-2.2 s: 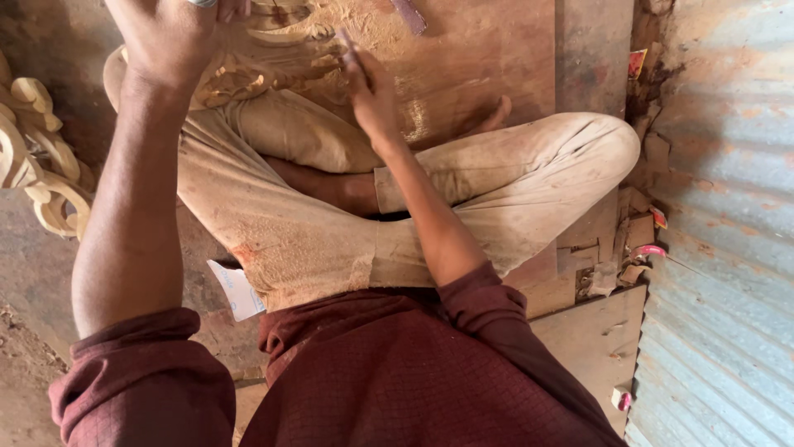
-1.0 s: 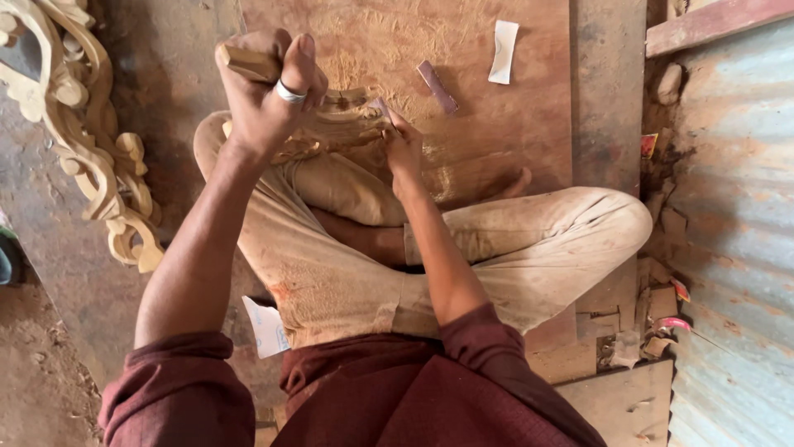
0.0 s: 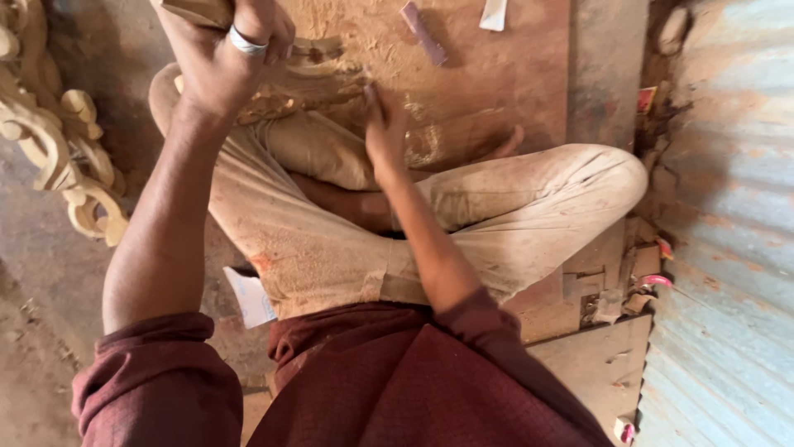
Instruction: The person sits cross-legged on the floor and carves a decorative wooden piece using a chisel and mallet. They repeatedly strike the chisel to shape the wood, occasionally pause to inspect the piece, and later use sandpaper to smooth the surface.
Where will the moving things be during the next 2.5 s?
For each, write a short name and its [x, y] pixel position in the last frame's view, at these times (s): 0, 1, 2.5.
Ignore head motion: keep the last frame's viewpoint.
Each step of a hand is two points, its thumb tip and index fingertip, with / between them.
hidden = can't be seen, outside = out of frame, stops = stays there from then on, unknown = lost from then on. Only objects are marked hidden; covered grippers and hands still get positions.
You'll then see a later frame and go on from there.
folded maroon sandpaper with printed backing: [371, 97] [373, 77] [360, 100]
left hand: outside/[271, 34] outside outside/[286, 9]
right hand: [367, 87]/[359, 92] [369, 69]/[365, 73] [369, 85]/[368, 100]

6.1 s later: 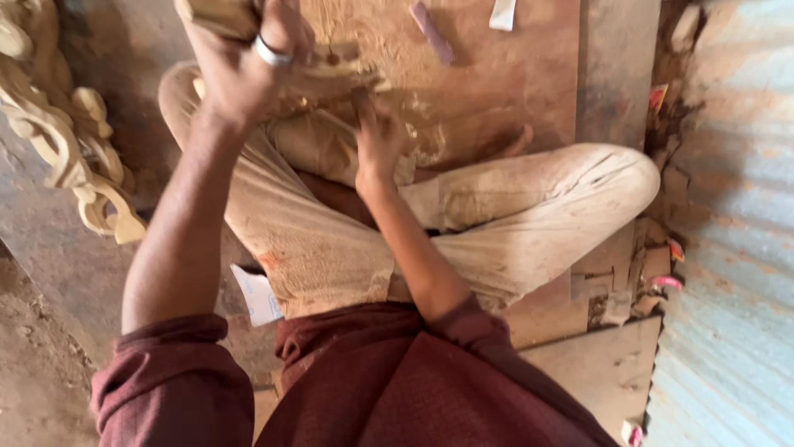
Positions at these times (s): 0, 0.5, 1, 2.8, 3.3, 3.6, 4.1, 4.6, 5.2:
folded maroon sandpaper with printed backing: [361, 103] [367, 102] [372, 115] [355, 91] [352, 93] [359, 110] [358, 121] [357, 103] [359, 104]
left hand: [280, 9]/[289, 35] outside/[288, 44] outside/[284, 37] unknown
right hand: [364, 95]/[358, 95] [379, 99]/[382, 119] [384, 118]/[374, 113] [360, 98]/[356, 61] [353, 107]/[352, 64] [359, 99]/[358, 67] [344, 132]/[358, 93] [340, 131]/[357, 89] [352, 129]/[359, 92]

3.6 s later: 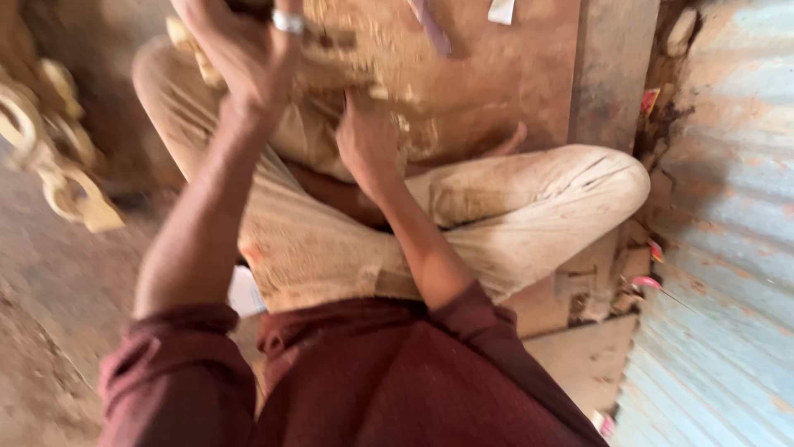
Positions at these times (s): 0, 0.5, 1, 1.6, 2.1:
left hand: outside/[248, 6] outside outside outside outside
right hand: [349, 87]/[348, 53] [332, 121]/[347, 80] [328, 120]/[346, 76] [341, 118]/[349, 80] [345, 116]/[354, 89]

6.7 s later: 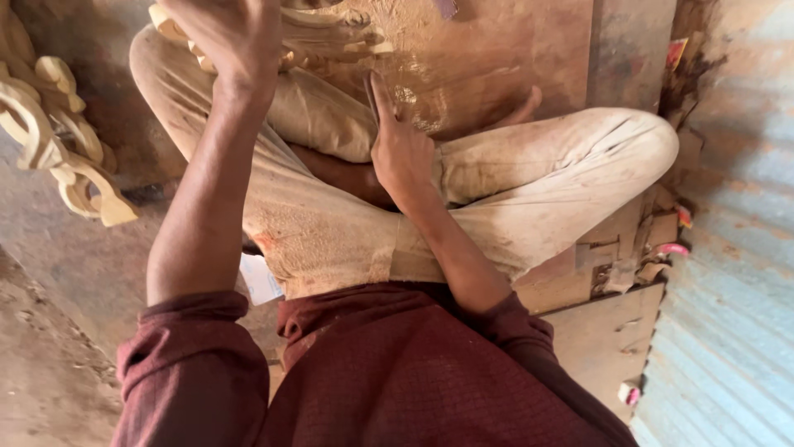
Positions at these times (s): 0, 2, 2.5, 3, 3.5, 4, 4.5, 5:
carved wooden panel with cut-outs: hidden hidden hidden [298, 29] [303, 46] [314, 140] [307, 142] [307, 142]
folded maroon sandpaper with printed backing: [371, 94] [373, 80] [380, 71] [407, 79] [462, 62] [461, 71] [422, 133] [398, 111]
right hand: [384, 126]/[378, 76] [385, 92]/[374, 48] [388, 93]/[391, 57] [398, 79]/[401, 63] [445, 69]/[456, 42] [443, 80]/[449, 56] [399, 158]/[396, 146] [394, 140]/[395, 123]

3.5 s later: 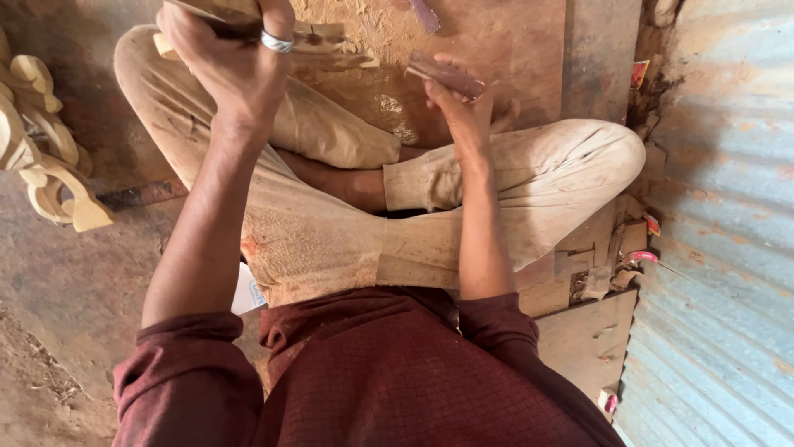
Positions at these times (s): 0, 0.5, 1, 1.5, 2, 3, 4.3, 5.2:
carved wooden panel with cut-outs: [298, 45] [298, 141] [280, 126] stops
folded maroon sandpaper with printed backing: [444, 76] [444, 84] [406, 142] [384, 120] [361, 131] [373, 129] [352, 154] [361, 158]
left hand: outside/[263, 31] [314, 260]/[337, 240] [361, 149]/[388, 123] [364, 164]/[362, 129] [366, 152]/[367, 138] [352, 135]/[339, 103] [362, 163]/[360, 132] [345, 147]/[346, 133]
right hand: [428, 81]/[438, 56] [427, 91]/[432, 69] [383, 166]/[381, 154] [378, 148]/[380, 131] [365, 156]/[367, 129] [402, 133]/[395, 119] [375, 161]/[364, 140] [371, 152]/[378, 132]

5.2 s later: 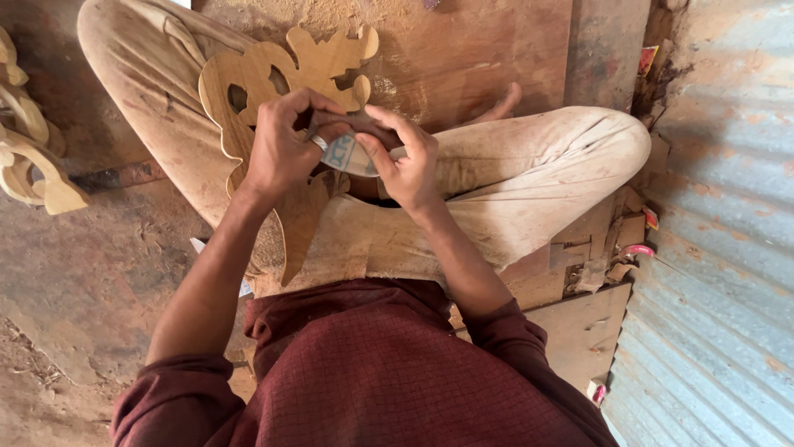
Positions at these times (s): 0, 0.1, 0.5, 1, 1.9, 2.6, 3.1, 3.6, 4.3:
folded maroon sandpaper with printed backing: [350, 142] [349, 137] [348, 140] [350, 144] [345, 140] [345, 134] [340, 132] [342, 127] [343, 125]
left hand: [333, 129]/[334, 114] [337, 121]/[331, 108] [344, 125]/[346, 112] [349, 127]/[350, 113] [351, 133]/[349, 116] [355, 133]/[350, 104] [344, 126]/[333, 79] [354, 122]/[343, 94] [358, 123]/[340, 85]
right hand: [359, 134]/[368, 113] [362, 132]/[370, 114] [368, 128]/[369, 116] [368, 133]/[364, 116] [361, 138]/[360, 134] [363, 135]/[364, 128] [360, 134]/[362, 108] stops

